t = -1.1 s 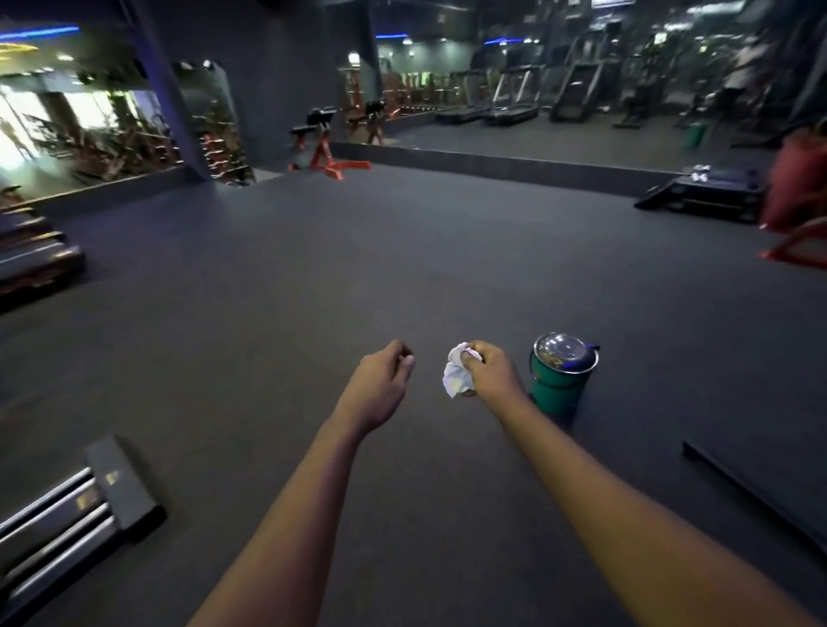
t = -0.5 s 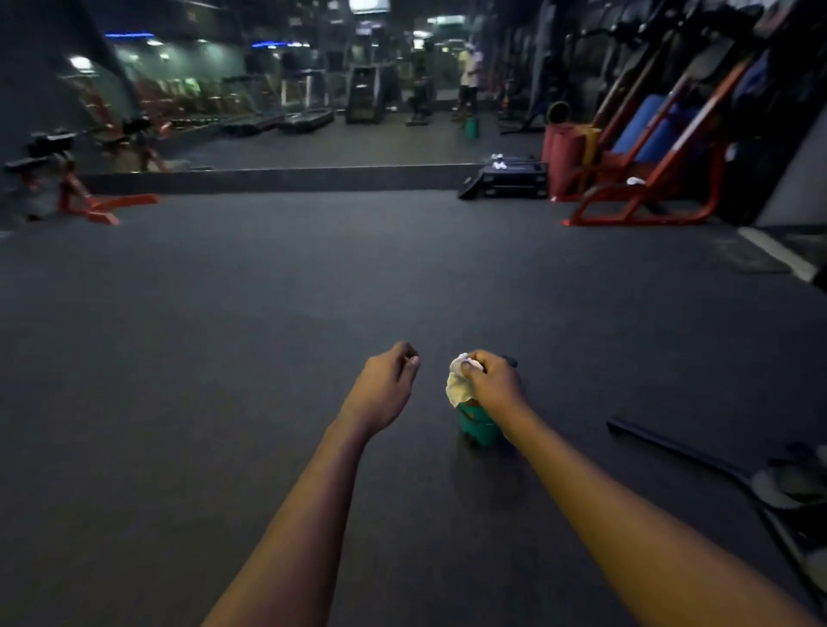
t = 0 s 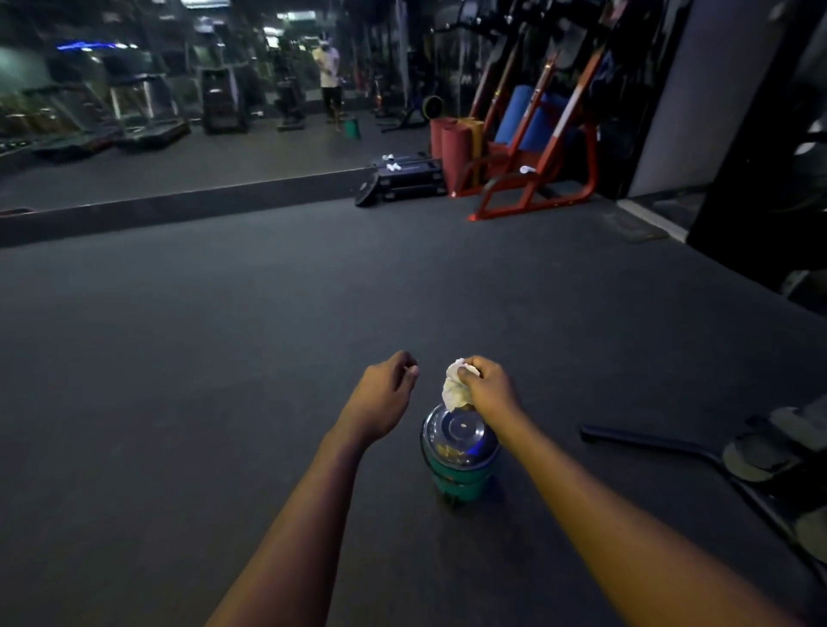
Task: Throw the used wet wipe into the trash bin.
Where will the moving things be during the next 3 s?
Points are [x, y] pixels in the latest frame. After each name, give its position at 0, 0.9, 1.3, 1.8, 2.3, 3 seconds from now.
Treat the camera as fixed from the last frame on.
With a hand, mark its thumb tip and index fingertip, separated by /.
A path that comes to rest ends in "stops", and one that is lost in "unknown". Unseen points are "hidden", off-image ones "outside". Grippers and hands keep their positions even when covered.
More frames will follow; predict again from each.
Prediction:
crumpled white wet wipe: [456, 385] [447, 290] [456, 280] [463, 284] [464, 294] [455, 381]
left hand: [414, 367]/[414, 376] [424, 263]/[422, 270] [436, 253]/[433, 259] [446, 256]/[442, 262] [447, 262]/[442, 267] [436, 361]/[434, 365]
right hand: [461, 372]/[453, 373] [454, 284]/[448, 283] [463, 273]/[459, 274] [471, 278]/[465, 278] [470, 288]/[465, 288] [458, 378]/[455, 378]

